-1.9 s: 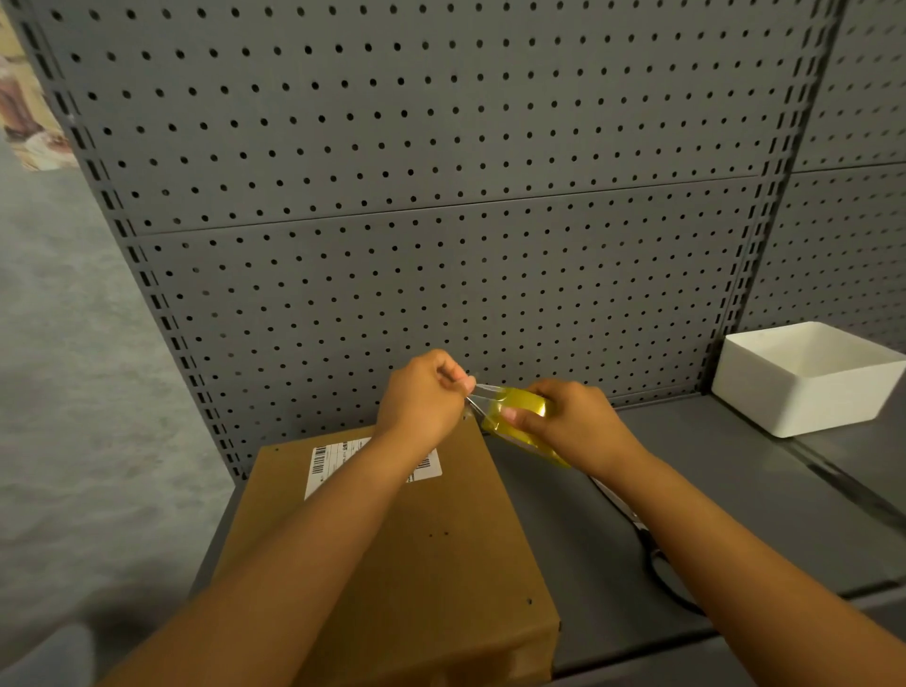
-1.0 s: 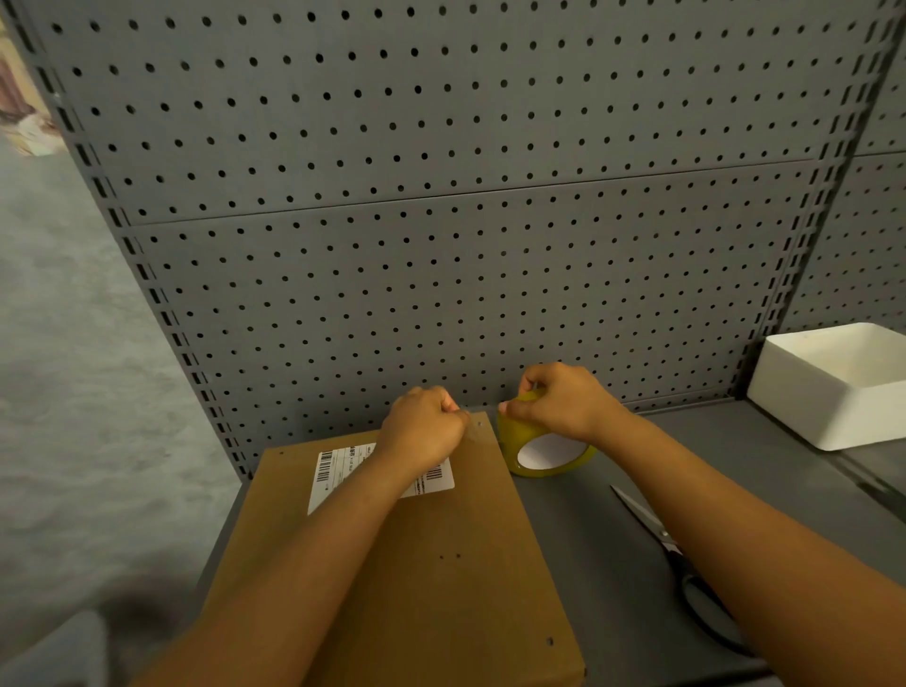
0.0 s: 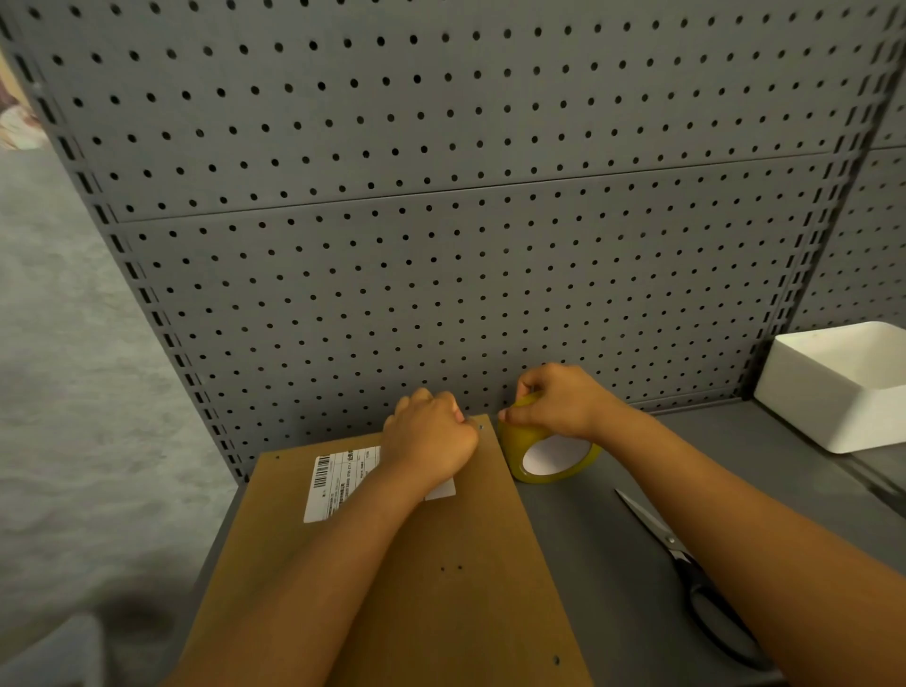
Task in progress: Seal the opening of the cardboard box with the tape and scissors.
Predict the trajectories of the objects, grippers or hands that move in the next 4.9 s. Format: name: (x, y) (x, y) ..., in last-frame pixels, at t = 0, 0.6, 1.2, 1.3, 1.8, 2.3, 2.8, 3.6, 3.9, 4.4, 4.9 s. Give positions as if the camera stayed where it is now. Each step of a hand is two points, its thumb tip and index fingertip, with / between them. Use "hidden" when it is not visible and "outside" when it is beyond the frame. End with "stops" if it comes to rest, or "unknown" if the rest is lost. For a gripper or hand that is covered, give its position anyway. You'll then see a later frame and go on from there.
yellow tape roll: (549, 441) (551, 441) (550, 441) (550, 440) (549, 441) (546, 440) (584, 440) (581, 449) (578, 449) (576, 449) (577, 438)
left hand: (465, 412)/(459, 420) (459, 420)/(472, 413) (481, 423)/(491, 402) (482, 428)/(494, 404) (490, 445)/(499, 412) (486, 453)/(498, 413) (481, 460)/(499, 419) (484, 458)/(499, 421) (503, 400)/(467, 434) (536, 423)/(563, 402) (532, 424)/(567, 405)
right hand: (499, 414)/(525, 412) (498, 415)/(527, 412) (498, 413)/(528, 413) (498, 414)/(528, 413) (499, 413)/(529, 414) (525, 382)/(549, 411) (542, 393)/(592, 411) (541, 395)/(586, 418) (541, 395)/(582, 418) (550, 371)/(570, 390) (612, 387)/(617, 385)

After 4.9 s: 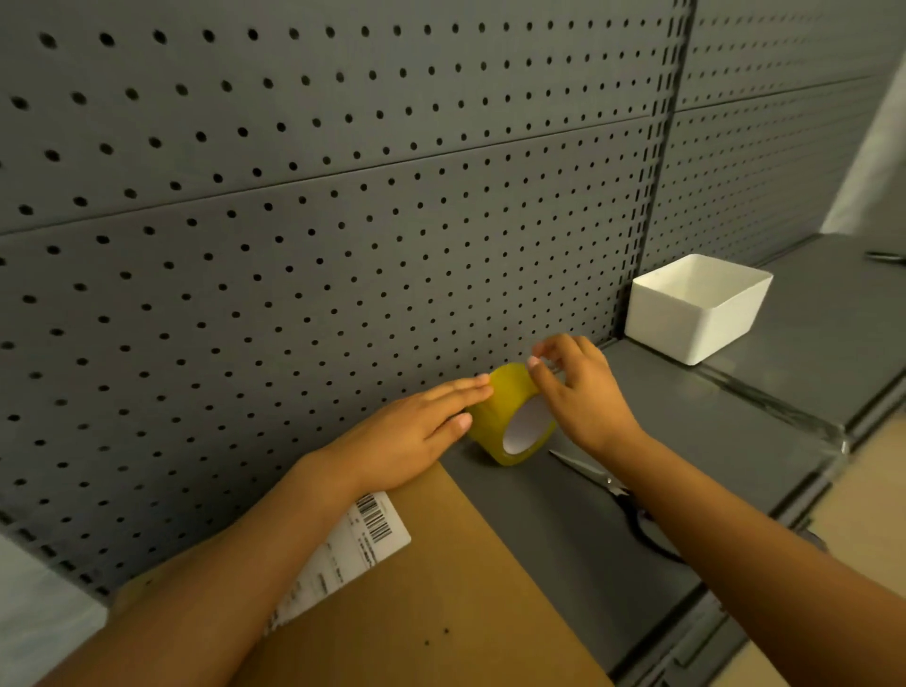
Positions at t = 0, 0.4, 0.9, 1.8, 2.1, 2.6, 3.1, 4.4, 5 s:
yellow tape roll: (511, 415) (515, 418) (513, 419) (512, 418) (511, 415) (512, 416) (513, 418) (514, 420) (534, 413)
black-handled scissors: (628, 504) (628, 504) (590, 532) (532, 524) (511, 506) (514, 508) (525, 512) (663, 534) (663, 534)
left hand: (468, 415)/(495, 385) (469, 401)/(496, 386) (469, 401)/(497, 390) (463, 396)/(495, 383) (463, 396)/(495, 384) (463, 396)/(495, 383) (463, 396)/(495, 383) (464, 387)/(462, 390) (427, 452)/(427, 453)
right hand: (530, 357)/(532, 353) (640, 475)/(623, 456) (593, 552)/(591, 503) (514, 507)/(523, 530) (487, 481)/(499, 507) (492, 481)/(513, 512) (507, 513)/(525, 515) (498, 382)/(503, 366) (548, 424)/(533, 396)

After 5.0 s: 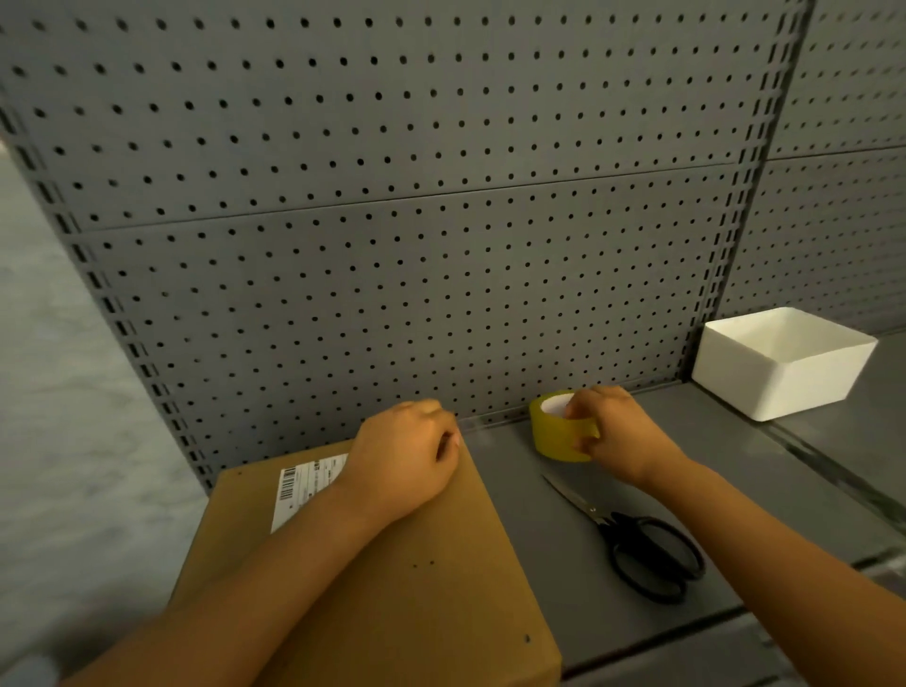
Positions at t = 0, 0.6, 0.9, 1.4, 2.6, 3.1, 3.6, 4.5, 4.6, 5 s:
yellow tape roll: (565, 426) (583, 433) stops
left hand: (452, 429)/(456, 435) (452, 442)/(461, 428) (448, 445)/(459, 425) (449, 442)/(457, 422) (450, 443)/(460, 413) (451, 453)/(458, 420) (438, 454)/(438, 441) (438, 454)/(438, 436) (436, 454)/(437, 438) (435, 453)/(447, 416)
right hand: (577, 440)/(568, 411) (467, 423)/(462, 398) (450, 439)/(450, 408) (455, 456)/(440, 449) (455, 454)/(443, 429) (457, 464)/(460, 409) (436, 459)/(429, 414) (433, 460)/(423, 415) (433, 465)/(421, 419) (442, 492)/(433, 436)

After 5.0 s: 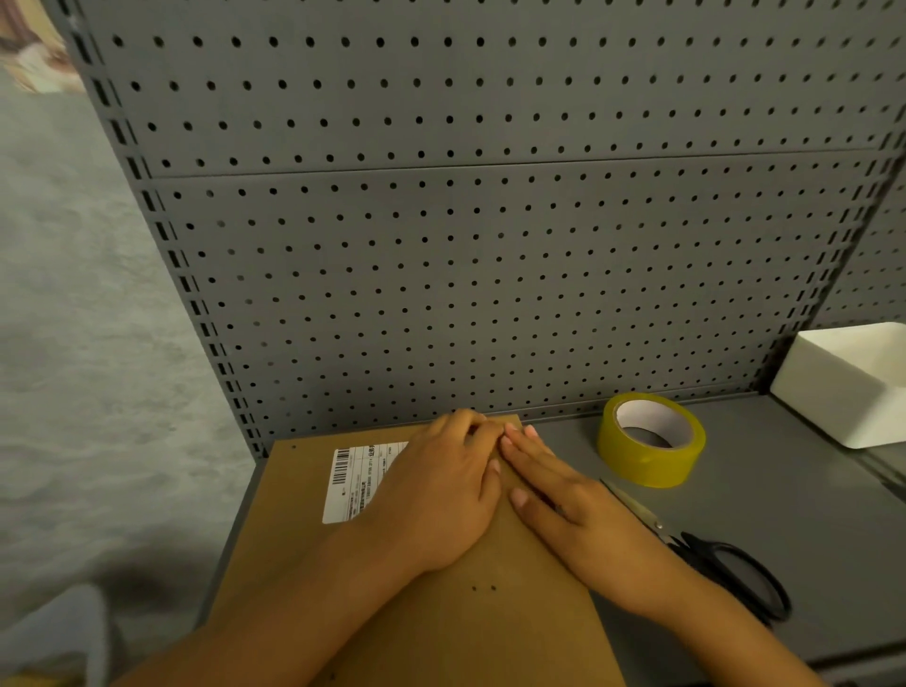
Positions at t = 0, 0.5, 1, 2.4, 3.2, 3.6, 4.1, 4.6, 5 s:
cardboard box with shipping label: (411, 582) (411, 582) (411, 582) (429, 568) (418, 567) (424, 571) (443, 577) (438, 565) (438, 565)
left hand: (502, 449)/(515, 410) (512, 456)/(529, 408) (516, 457)/(532, 414) (478, 428)/(446, 419) (397, 424)/(353, 424) (383, 422)/(346, 393) (505, 426)/(514, 394) (497, 420)/(512, 392) (494, 419)/(511, 392)
right hand: (507, 492)/(499, 430) (510, 453)/(509, 406) (521, 474)/(525, 425) (512, 487)/(511, 449) (551, 448)/(587, 459) (518, 455)/(538, 420) (506, 454)/(518, 403) (504, 445)/(510, 409) (503, 444)/(501, 408)

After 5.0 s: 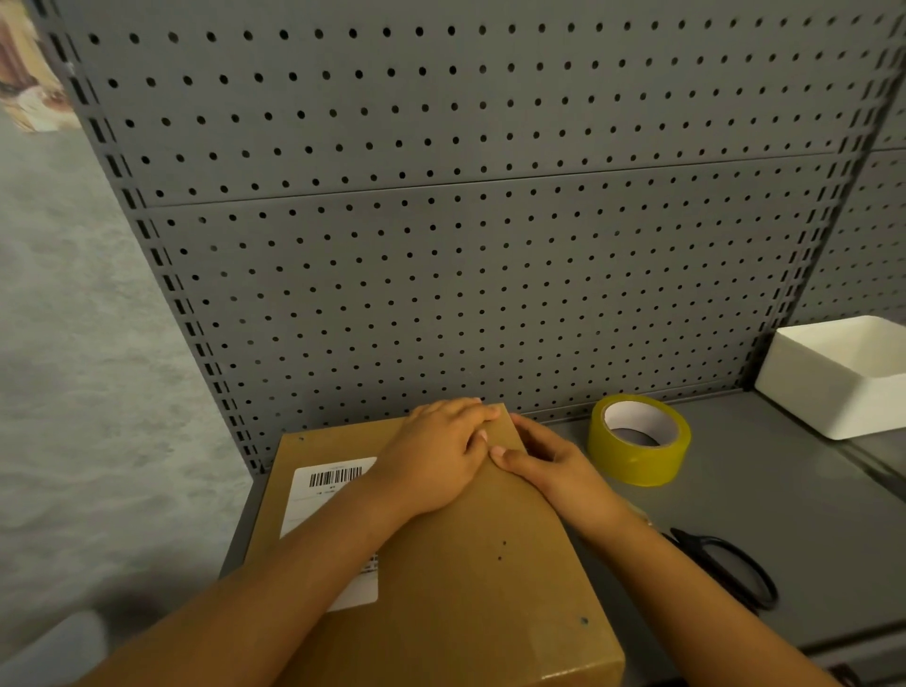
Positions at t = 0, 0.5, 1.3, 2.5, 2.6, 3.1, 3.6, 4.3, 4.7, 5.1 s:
yellow tape roll: (638, 439) (638, 439) (638, 439) (638, 439) (638, 439) (638, 439) (640, 442) (583, 419) (565, 428) (543, 411)
left hand: (484, 425)/(500, 398) (485, 425)/(499, 400) (485, 426)/(500, 399) (485, 423)/(501, 395) (484, 427)/(503, 399) (489, 434)/(509, 405) (487, 433)/(511, 402) (505, 394)/(515, 371) (521, 387)/(534, 380) (524, 400)/(517, 357)
right hand: (493, 449)/(490, 413) (490, 444)/(486, 412) (493, 447)/(497, 414) (499, 443)/(498, 412) (499, 446)/(497, 415) (494, 450)/(498, 414) (609, 470)/(611, 409) (574, 436)/(573, 412) (553, 448)/(553, 418) (530, 435)/(539, 412)

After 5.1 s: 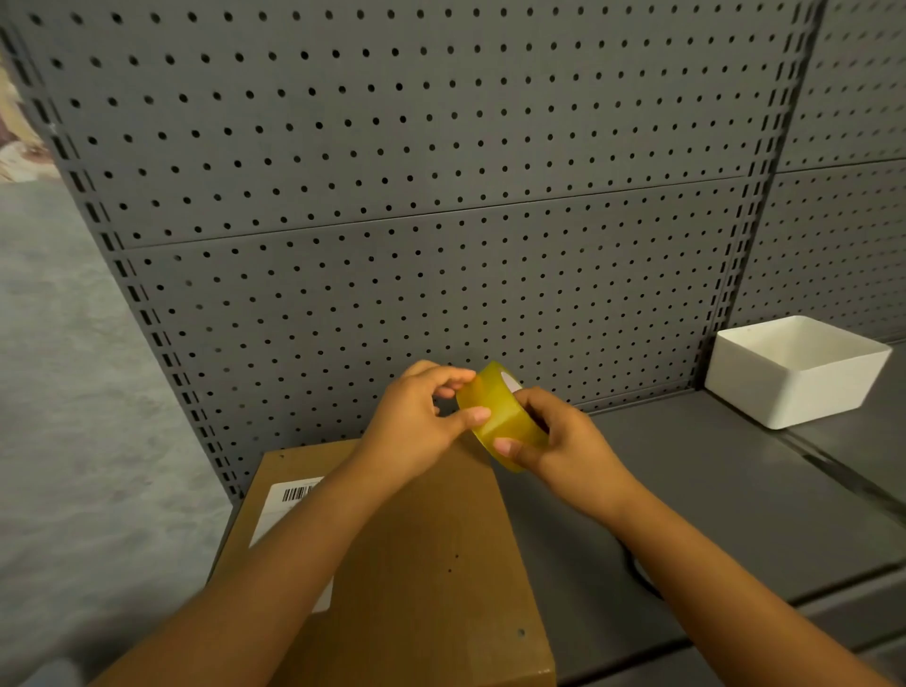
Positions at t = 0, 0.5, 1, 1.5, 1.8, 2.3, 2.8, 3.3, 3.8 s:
yellow tape roll: (500, 416) (451, 384) (439, 402) (435, 406) (440, 407) (437, 408) (443, 407) (446, 407) (437, 410)
left hand: (484, 408)/(477, 369) (441, 373)/(431, 340) (433, 387)/(423, 351) (432, 393)/(418, 349) (435, 400)/(418, 360) (435, 398)/(417, 379) (441, 396)/(433, 364) (446, 398)/(435, 358) (417, 375)/(410, 373)
right hand: (491, 440)/(498, 418) (436, 407)/(446, 377) (426, 418)/(438, 385) (423, 425)/(435, 382) (429, 430)/(438, 385) (427, 430)/(435, 381) (430, 428)/(438, 384) (433, 430)/(441, 383) (424, 439)/(440, 374)

